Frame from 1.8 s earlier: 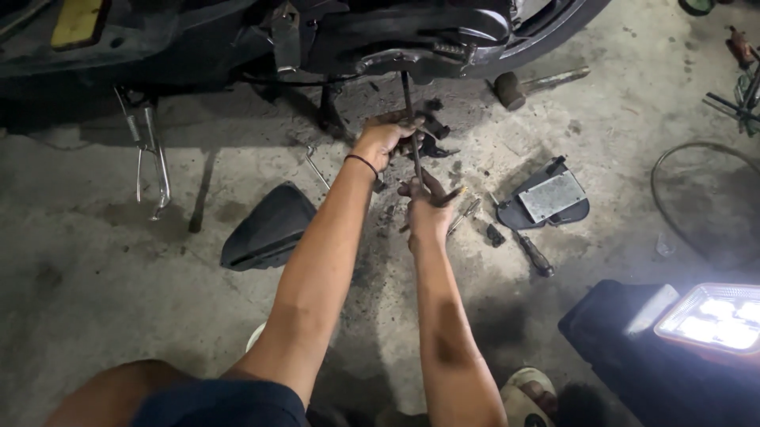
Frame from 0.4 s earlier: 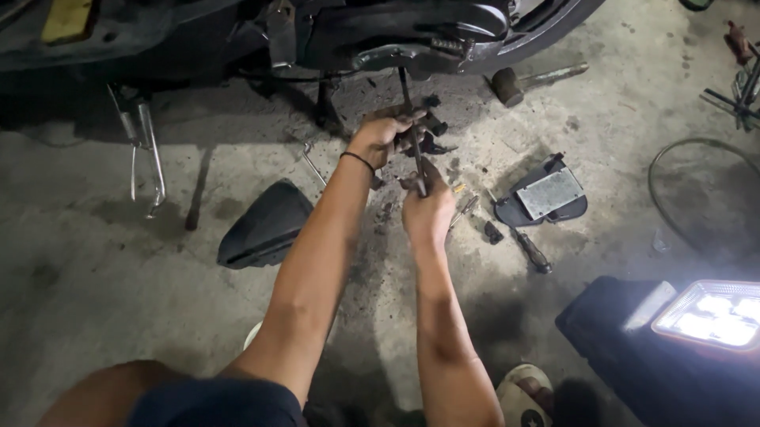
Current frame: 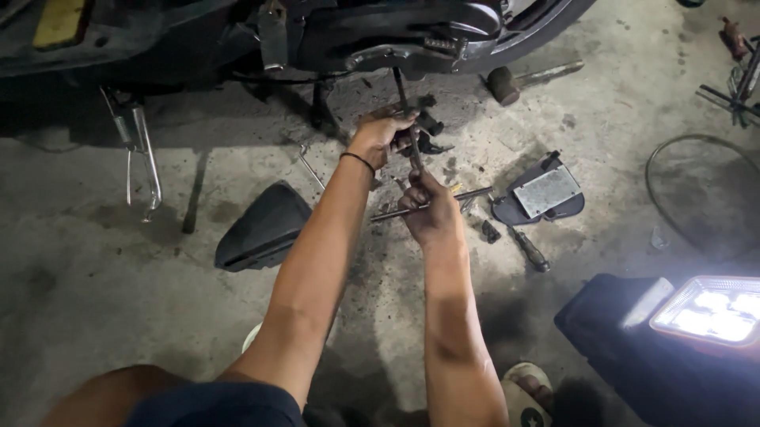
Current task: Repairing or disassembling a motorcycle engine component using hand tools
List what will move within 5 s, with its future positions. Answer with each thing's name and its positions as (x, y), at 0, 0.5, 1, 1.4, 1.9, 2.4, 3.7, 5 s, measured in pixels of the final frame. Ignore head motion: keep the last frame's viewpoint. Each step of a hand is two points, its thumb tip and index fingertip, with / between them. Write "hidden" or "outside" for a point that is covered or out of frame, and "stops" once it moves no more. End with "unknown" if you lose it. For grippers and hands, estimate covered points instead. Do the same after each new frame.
T-handle socket wrench: (414, 148) (415, 146) (415, 146) (415, 146) (389, 152) (383, 148) stops
left hand: (422, 117)/(412, 111) (412, 122)/(410, 112) (412, 123)/(412, 112) (413, 122)/(408, 113) (385, 129)/(383, 124) (389, 128)/(382, 122) (393, 125)/(384, 116) (386, 122)/(383, 107)
right hand: (419, 170)/(415, 163) (412, 174)/(416, 164) (415, 176)/(419, 161) (415, 173)/(418, 162) (389, 183)/(394, 171) (383, 188)/(390, 174) (382, 187)/(391, 172) (382, 180)/(387, 166)

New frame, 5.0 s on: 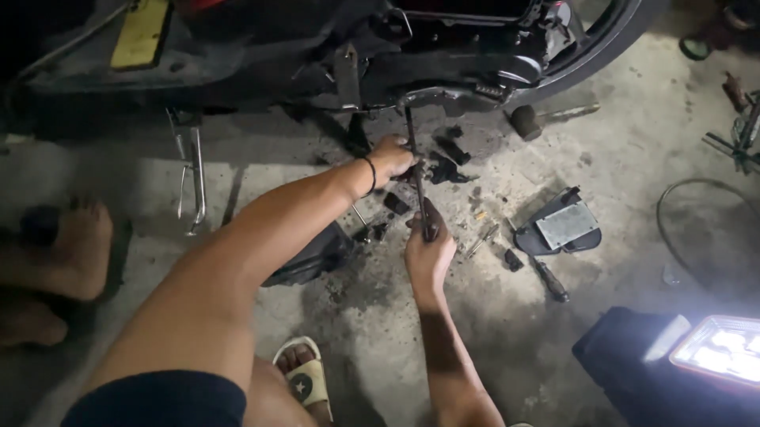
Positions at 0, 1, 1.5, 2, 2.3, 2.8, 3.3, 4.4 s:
left hand: (417, 159)/(413, 144) (422, 167)/(407, 141) (421, 158)/(408, 142) (420, 166)/(409, 140) (422, 168)/(409, 140) (420, 168)/(410, 142) (418, 167)/(405, 139) (370, 116)/(367, 118)
right hand: (420, 218)/(425, 205) (414, 219)/(416, 208) (415, 221)/(419, 210) (421, 220)/(418, 214) (420, 220)/(418, 211) (422, 226)/(427, 207) (416, 221)/(420, 206) (410, 223)/(411, 211)

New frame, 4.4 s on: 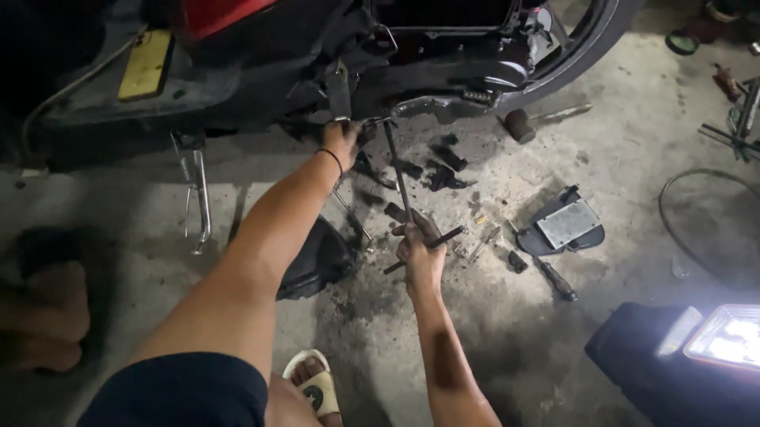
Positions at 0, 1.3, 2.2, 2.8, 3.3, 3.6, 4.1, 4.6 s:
T-handle socket wrench: (401, 187) (379, 199) stops
long steel bolt: (374, 120) (437, 225) stops
left hand: (366, 127)/(363, 129) (375, 121)/(364, 126) (374, 120)/(362, 123) (376, 132)/(361, 125) (385, 151)/(371, 139) (384, 148)/(370, 141) (379, 150)/(367, 140) (381, 149)/(369, 149)
right hand: (408, 225)/(408, 213) (381, 231)/(385, 217) (383, 226)/(385, 214) (382, 224)/(384, 215) (387, 230)/(383, 224) (386, 221)/(386, 217) (388, 232)/(396, 220) (384, 216)/(384, 207)

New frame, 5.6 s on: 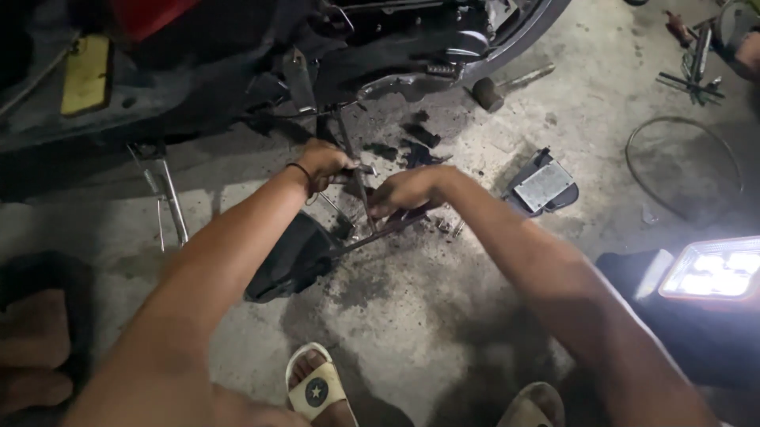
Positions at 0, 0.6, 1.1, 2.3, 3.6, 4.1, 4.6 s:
right hand: (371, 214)/(368, 205) (363, 214)/(364, 202) (354, 213)/(353, 207) (372, 209)/(376, 197) (360, 217)/(363, 206) (366, 220)/(367, 211) (373, 221)/(374, 216)

